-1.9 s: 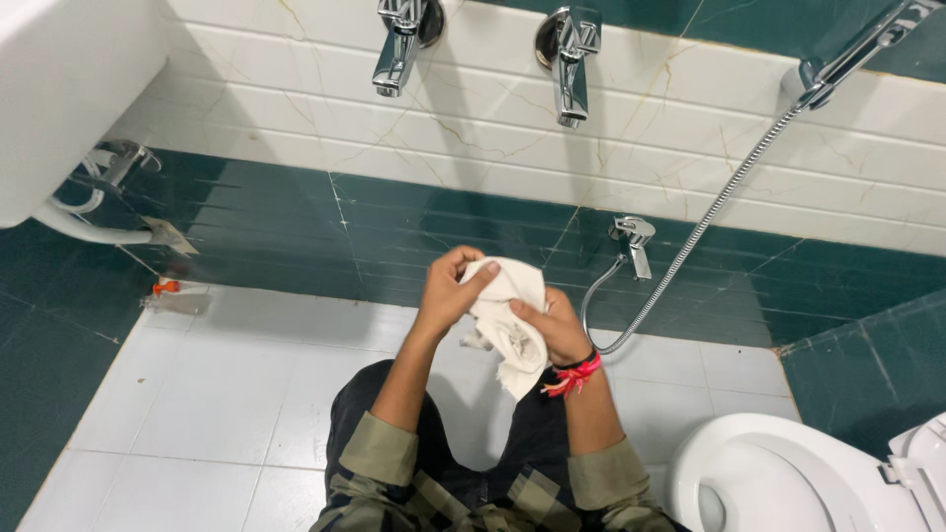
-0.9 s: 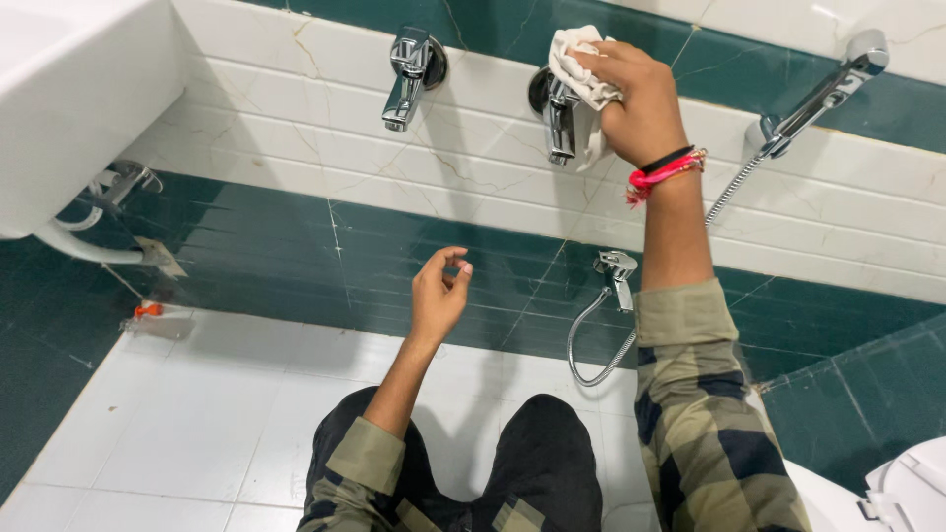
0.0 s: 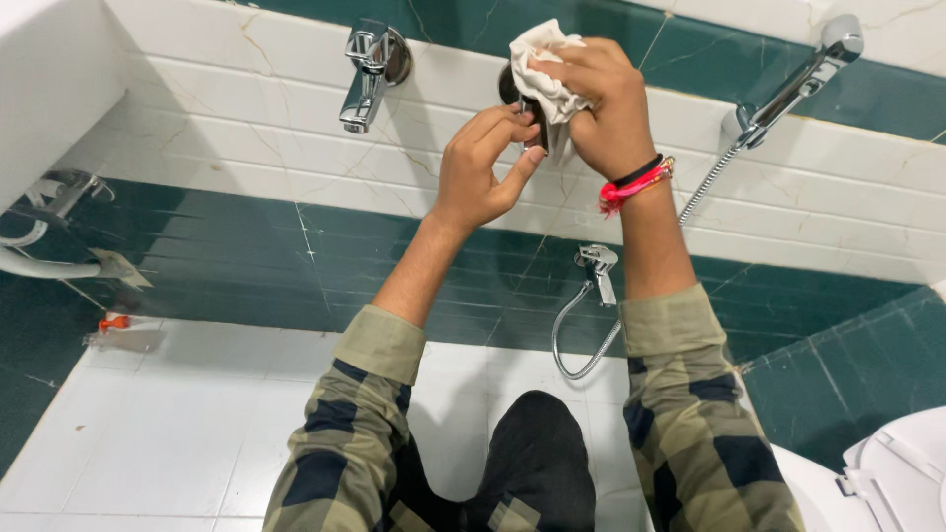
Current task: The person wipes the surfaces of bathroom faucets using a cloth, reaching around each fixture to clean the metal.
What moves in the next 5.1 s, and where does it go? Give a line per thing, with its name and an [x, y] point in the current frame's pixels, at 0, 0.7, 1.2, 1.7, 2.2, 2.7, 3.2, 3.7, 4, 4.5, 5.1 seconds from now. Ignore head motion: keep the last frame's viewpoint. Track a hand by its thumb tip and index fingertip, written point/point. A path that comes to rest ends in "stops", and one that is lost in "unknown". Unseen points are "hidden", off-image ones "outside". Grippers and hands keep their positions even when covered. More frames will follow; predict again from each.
white cleaning cloth: [547, 77] [545, 152] [549, 143] [548, 138] [545, 148] [544, 169] [543, 155] [534, 120] [527, 136] [546, 145] [524, 202]
left hand: [538, 153]/[531, 137] [517, 125]/[526, 121] [528, 137]/[537, 116] [531, 135]/[534, 117] [533, 139]/[533, 129] [530, 139]/[539, 130] [555, 124]/[523, 152] [483, 103]/[515, 108] [456, 162]/[504, 155] [466, 163]/[511, 147] [434, 272]/[449, 245]
right hand: [576, 104]/[535, 67] [569, 159]/[547, 136] [565, 144]/[539, 124] [559, 139]/[543, 120] [557, 142]/[543, 126] [558, 176]/[555, 146] [531, 162]/[540, 132] [559, 136]/[523, 96] [538, 156]/[508, 138] [512, 188]/[507, 165] [512, 199]/[511, 165]

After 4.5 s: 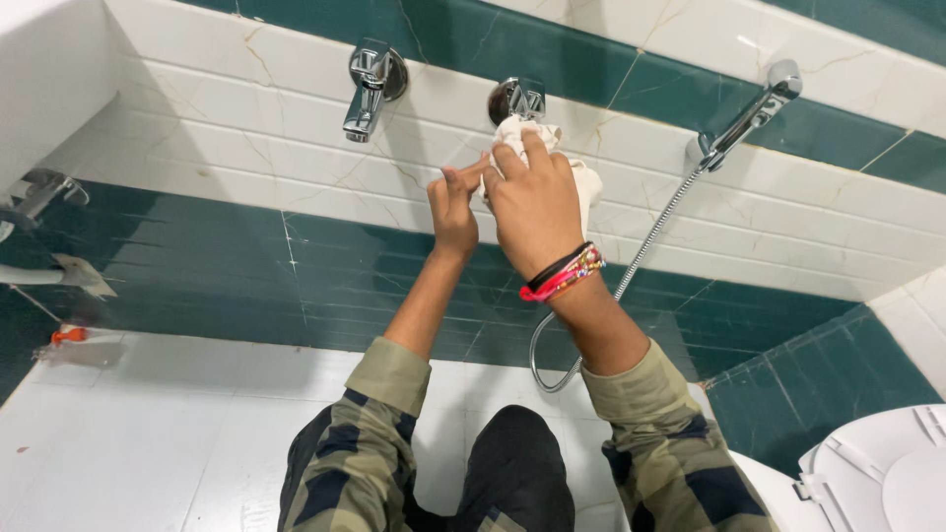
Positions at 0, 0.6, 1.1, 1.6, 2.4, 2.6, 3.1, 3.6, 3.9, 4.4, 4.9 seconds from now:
white cleaning cloth: [529, 152] [505, 207] [527, 188] [534, 185] [557, 73] [571, 78] [536, 82] [401, 169] [367, 171] [380, 165] [409, 106]
left hand: [450, 168]/[492, 155] [417, 275]/[432, 248] [512, 207]/[493, 143] [502, 208]/[514, 149] [492, 287]/[496, 257] [475, 303]/[479, 278] [483, 351]/[486, 332] [473, 403]/[478, 386] [463, 408]/[471, 391] [462, 405]/[465, 390] [471, 402]/[473, 389]
right hand: [496, 192]/[491, 171] [493, 204]/[492, 172] [536, 170]/[515, 142] [532, 182]/[524, 150] [588, 77]/[548, 49] [592, 76]/[558, 48] [578, 88]/[529, 55] [439, 175]/[427, 114] [394, 159]/[397, 118] [406, 159]/[397, 114] [436, 114]/[395, 64]

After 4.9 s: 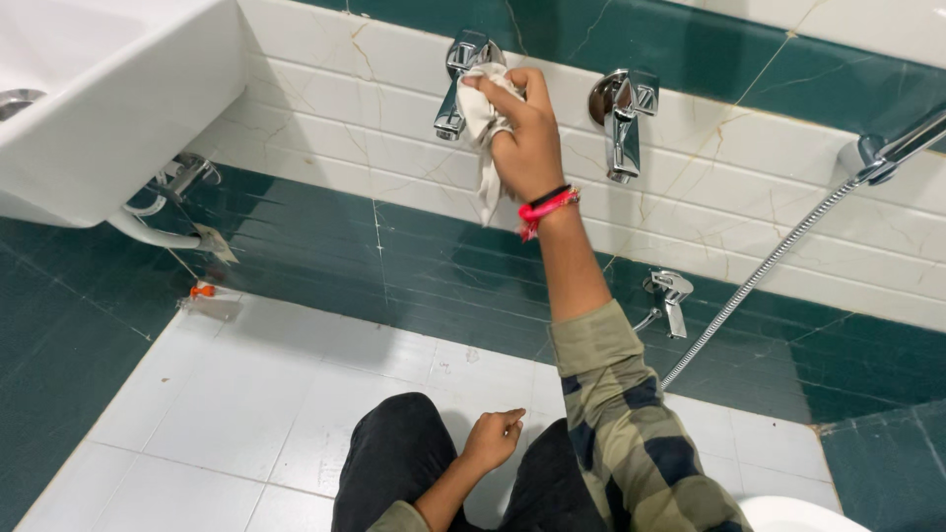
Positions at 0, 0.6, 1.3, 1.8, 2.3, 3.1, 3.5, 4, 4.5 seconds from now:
white cleaning cloth: [482, 121] [470, 136] [466, 67] [460, 73] [455, 71] [475, 165] [449, 278] [427, 222] [441, 110]
left hand: [520, 424]/[524, 411] [524, 416]/[531, 403] [524, 423]/[529, 412] [525, 421]/[531, 409] [524, 419]/[529, 408] [523, 430]/[529, 419] [442, 333]/[448, 308] [429, 220]/[419, 207] [441, 126]/[445, 96]
right hand: [508, 130]/[472, 81] [509, 145]/[448, 108] [513, 73]/[455, 39] [499, 85]/[451, 44] [497, 88]/[446, 38] [495, 163]/[478, 123] [453, 264]/[461, 230] [463, 278]/[479, 229] [512, 371]/[508, 344]

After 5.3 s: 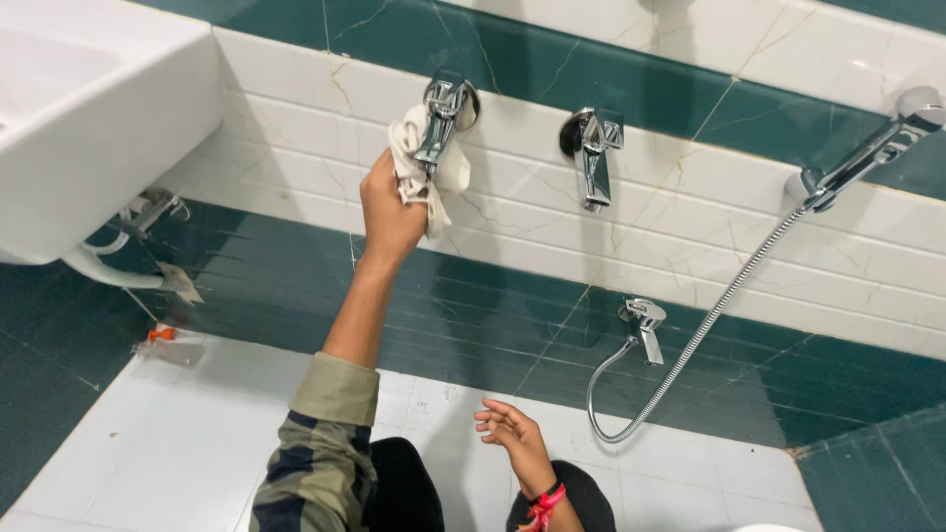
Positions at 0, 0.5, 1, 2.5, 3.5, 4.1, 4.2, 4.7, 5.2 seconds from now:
white cleaning cloth: [421, 166] [466, 164] [445, 430] [734, 18] [569, 84] outside outside [613, 10] [587, 114]
left hand: [419, 175]/[423, 149] [453, 183]/[440, 140] [450, 405]/[444, 385] [460, 215]/[445, 196] [463, 168]/[465, 161] [435, 142]/[449, 145] [435, 143]/[451, 143] [411, 139]/[426, 145] [386, 150]/[404, 154]
right hand: [493, 422]/[483, 402] [481, 447]/[475, 438] [484, 454]/[475, 442] [744, 13]/outside [615, 62]/[615, 46] outside outside outside [600, 81]/[583, 58]

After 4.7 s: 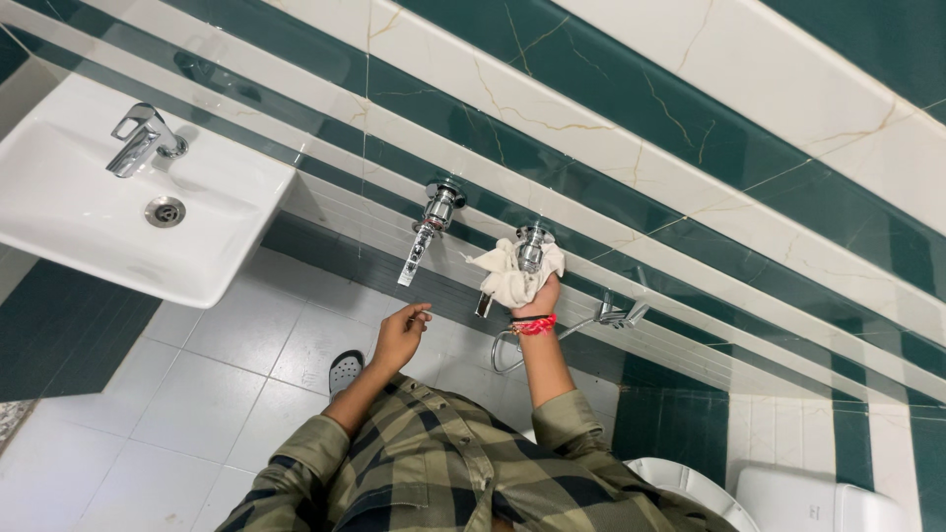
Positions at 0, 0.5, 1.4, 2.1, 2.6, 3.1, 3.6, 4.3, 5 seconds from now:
white cleaning cloth: [513, 273] [507, 277] [532, 255] [536, 247] [529, 260] [468, 216] [454, 198] [459, 205] [463, 229]
left hand: [422, 314]/[429, 305] [412, 314]/[419, 304] [516, 284]/[529, 255] [518, 269]/[530, 238] [510, 286]/[525, 251] [457, 241]/[466, 206] [451, 217]/[447, 192] [450, 233]/[452, 202] [458, 225]/[462, 195]
right hand: [544, 254]/[530, 241] [520, 257]/[514, 244] [535, 281]/[527, 257] [538, 274]/[534, 248] [530, 287]/[525, 261] [479, 235]/[471, 204] [451, 221]/[451, 193] [469, 244]/[460, 199] [479, 240]/[468, 200]

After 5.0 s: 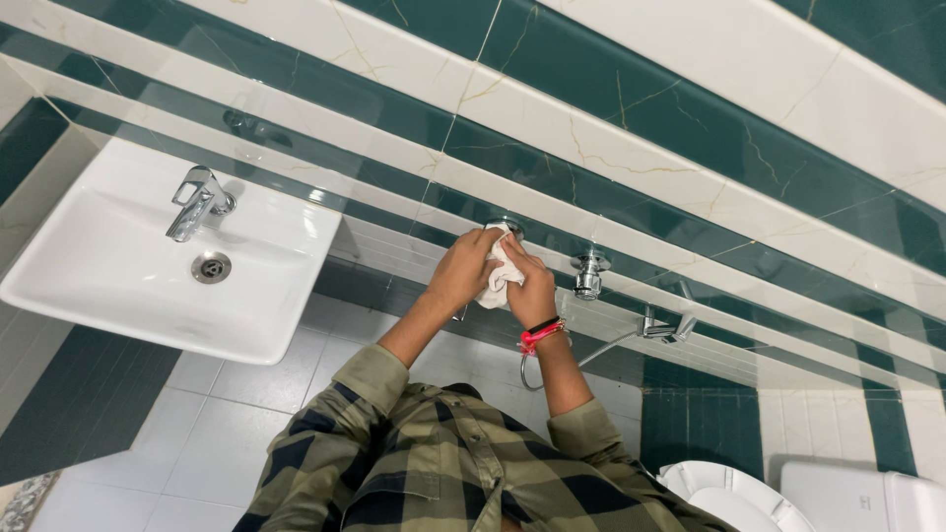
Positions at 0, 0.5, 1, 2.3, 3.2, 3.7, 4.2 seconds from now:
left hand: [497, 266]/[499, 236] [496, 246]/[495, 240] [491, 260]/[493, 249] [489, 254]/[485, 244] [488, 248]/[485, 243] [489, 250]/[485, 244] [481, 264]/[481, 260]

